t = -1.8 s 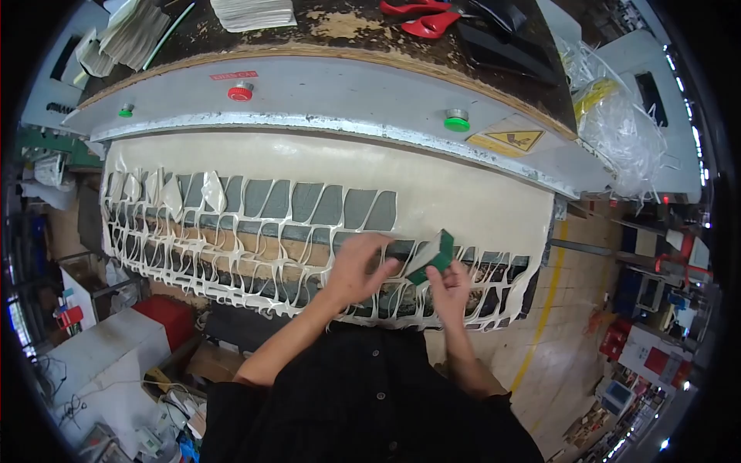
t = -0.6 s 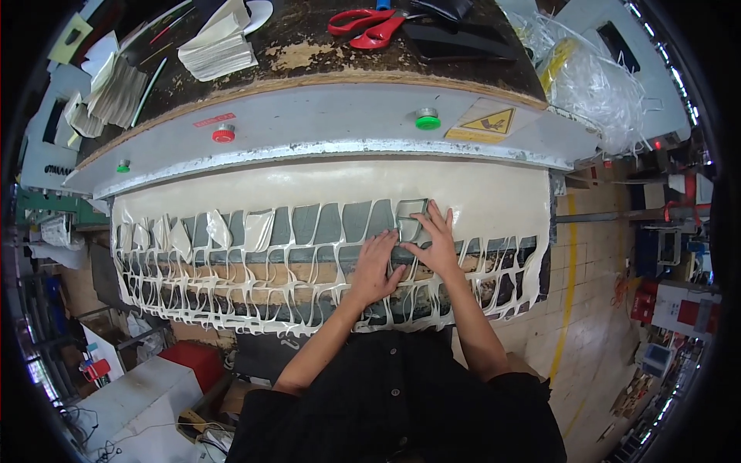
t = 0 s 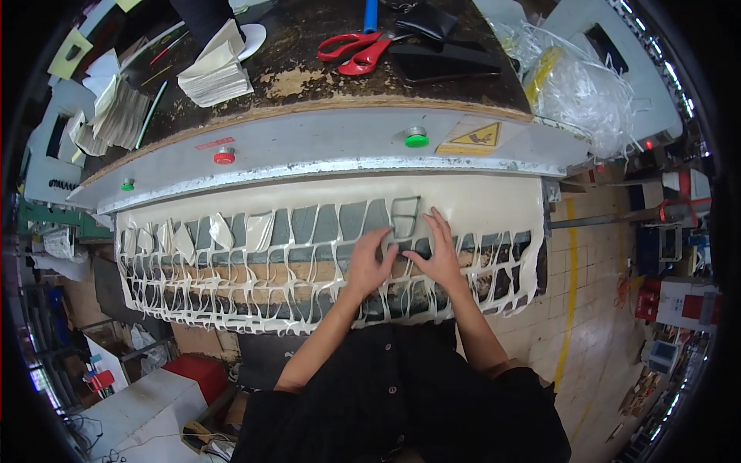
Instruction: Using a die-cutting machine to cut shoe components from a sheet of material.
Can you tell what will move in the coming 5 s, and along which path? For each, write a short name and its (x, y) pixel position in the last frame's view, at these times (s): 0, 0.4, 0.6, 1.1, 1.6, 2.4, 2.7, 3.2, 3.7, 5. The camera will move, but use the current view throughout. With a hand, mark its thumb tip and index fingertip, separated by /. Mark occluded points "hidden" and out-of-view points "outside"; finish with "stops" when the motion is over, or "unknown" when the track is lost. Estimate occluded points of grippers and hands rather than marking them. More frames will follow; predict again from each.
green cutting die: (404, 216) (404, 216) (404, 216) (404, 216) (404, 216) (441, 240) (421, 233) (420, 233) (427, 214) hidden
large cream sheet with cutouts: (330, 244) (335, 211) (339, 193) (339, 207) (334, 212) (327, 260) (327, 260) (327, 260) (327, 260) (348, 198)
worn gray-green sliding cutting board: (330, 267) (334, 232) (338, 210) (338, 226) (335, 238) (328, 283) (328, 283) (328, 283) (328, 283) (348, 208)
left hand: (399, 249)/(390, 226) (416, 162)/(397, 177) (376, 221)/(364, 228) (373, 265)/(353, 256) (378, 270)/(358, 262) (395, 277)/(383, 249) (393, 275)/(384, 250) (414, 258)/(411, 247) (413, 243)/(412, 233) (375, 270)/(361, 253)
right hand: (407, 252)/(424, 217) (416, 290)/(424, 273) (422, 279)/(432, 254) (421, 268)/(434, 247) (425, 276)/(437, 254) (448, 253)/(452, 223) (440, 250)/(425, 235) (430, 255)/(436, 233) (429, 240)/(436, 215) (429, 267)/(435, 251)

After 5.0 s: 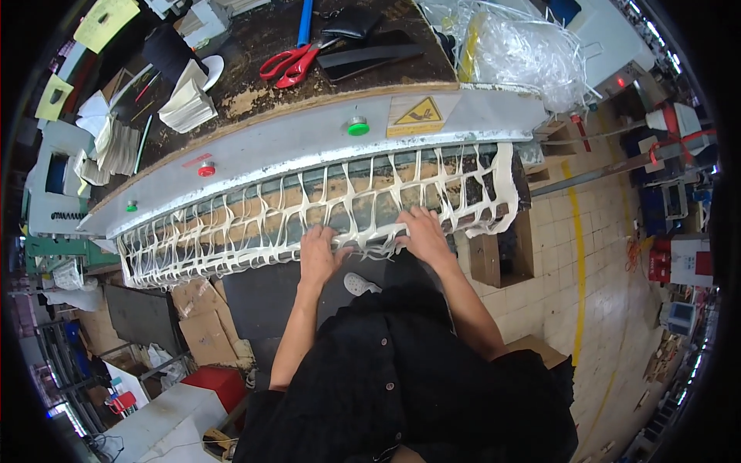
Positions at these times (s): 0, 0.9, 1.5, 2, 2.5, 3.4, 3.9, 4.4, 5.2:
green cutting die: hidden (418, 199) (417, 208) (416, 200) (408, 170) (408, 170) (408, 170) (440, 195) (433, 211)
large cream sheet with cutouts: (318, 191) (312, 246) (312, 246) (312, 246) (310, 210) (317, 191) (316, 212) (326, 251) (326, 251)
worn gray-green sliding cutting board: (318, 199) (314, 266) (314, 266) (314, 266) (312, 231) (317, 200) (315, 235) (329, 275) (329, 275)
left hand: (349, 250)/(334, 236) (383, 254)/(375, 232) (394, 255)/(403, 226) (404, 246)/(407, 218) (374, 155)/(364, 162) (348, 247)/(333, 235) (360, 248)/(349, 239) (407, 251)/(400, 225) (424, 236)/(421, 227)
right hand: (398, 241)/(401, 225) (415, 215)/(420, 195) (420, 233)/(425, 203) (418, 224)/(422, 198) (410, 223)/(423, 191) (394, 240)/(395, 223) (410, 221)/(421, 200) (442, 214)/(440, 182) (440, 228)/(440, 208)

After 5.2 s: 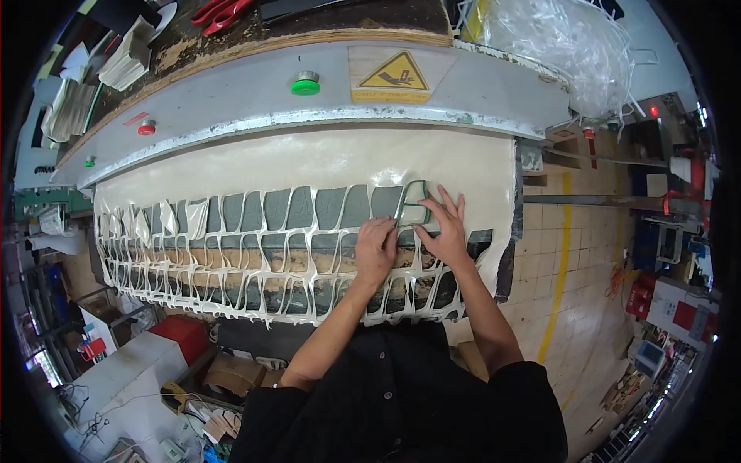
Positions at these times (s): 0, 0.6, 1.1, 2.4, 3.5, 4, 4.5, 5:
green cutting die: (412, 205) (416, 191) (416, 191) (414, 157) (402, 250) (442, 193) (440, 197) (443, 200)
large cream sheet with cutouts: (289, 231) (289, 231) (276, 173) (278, 189) (290, 222) stops
worn gray-green sliding cutting board: (289, 257) (289, 257) (271, 189) (277, 217) (291, 250) stops
cream cut shoe pieces: hidden hidden hidden (415, 160) (344, 227) (208, 200) (226, 215) (226, 215)
left hand: (395, 232)/(393, 221) (389, 215)/(387, 203) (314, 103)/(296, 117) (371, 228)/(370, 205) (332, 228)/(326, 221) (245, 198)/(225, 187) (431, 248)/(425, 211) (430, 250)/(428, 211)
right hand: (417, 225)/(422, 202) (419, 218)/(430, 190) (405, 245)/(407, 232) (436, 197)/(422, 175) (408, 259)/(399, 252) (432, 207)/(449, 190) (434, 223)/(442, 192) (436, 222)/(444, 191)

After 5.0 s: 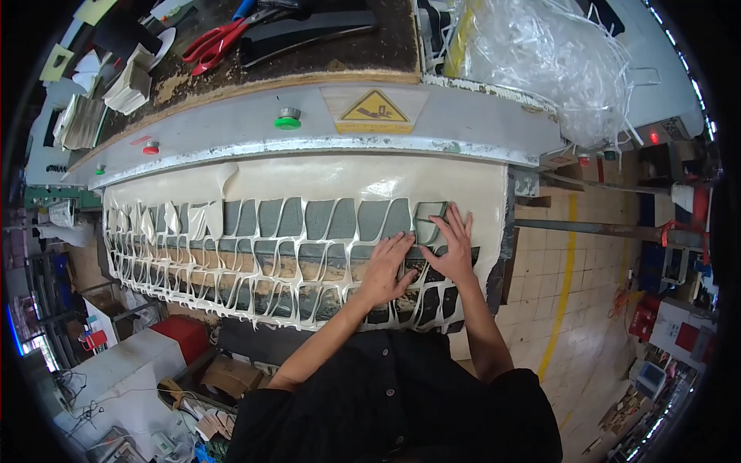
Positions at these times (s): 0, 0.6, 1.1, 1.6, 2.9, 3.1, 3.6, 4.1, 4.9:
green cutting die: (430, 223) (425, 166) hidden hidden (456, 232) (454, 230) (463, 227) (455, 228) (450, 266)
large cream sheet with cutouts: (284, 240) (288, 184) (287, 177) (291, 177) (289, 240) stops
worn gray-green sliding cutting board: (284, 265) (297, 204) (285, 191) (288, 192) (287, 265) stops
cream cut shoe pieces: hidden hidden hidden hidden (456, 234) (454, 233) (461, 230) (453, 229) (439, 265)
left hand: (414, 272)/(412, 235) (294, 130)/(281, 145) (361, 261)/(353, 240) (358, 267)/(349, 249) (441, 248)/(457, 244) (434, 241)/(425, 208) (423, 232)/(415, 208) (419, 213)/(416, 201) (413, 252)/(414, 246)
right hand: (422, 245)/(430, 215) (407, 275)/(414, 259) (407, 269)/(415, 243) (409, 270)/(415, 251) (448, 253)/(468, 219) (445, 253)/(458, 220) (445, 246)/(462, 225) (454, 246)/(464, 231) (455, 266)/(449, 259)

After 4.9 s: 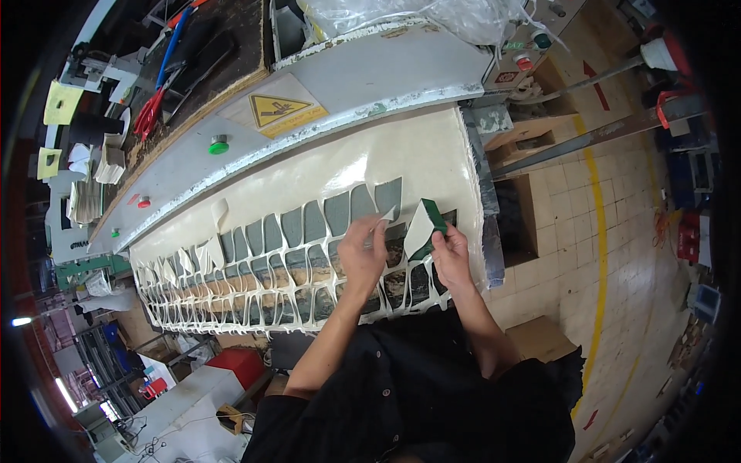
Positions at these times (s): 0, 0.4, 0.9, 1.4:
green cutting die: (430, 228) (421, 231) (405, 226) (384, 243)
cream cut shoe pieces: (418, 230) (407, 222) (371, 243) (360, 242)
left hand: (381, 223)/(380, 217) (397, 242)/(399, 224) (361, 235)/(353, 230) (338, 240)/(346, 240)
right hand: (434, 227)/(429, 222) (422, 233)/(407, 232) (408, 240)/(391, 239) (383, 254)/(375, 246)

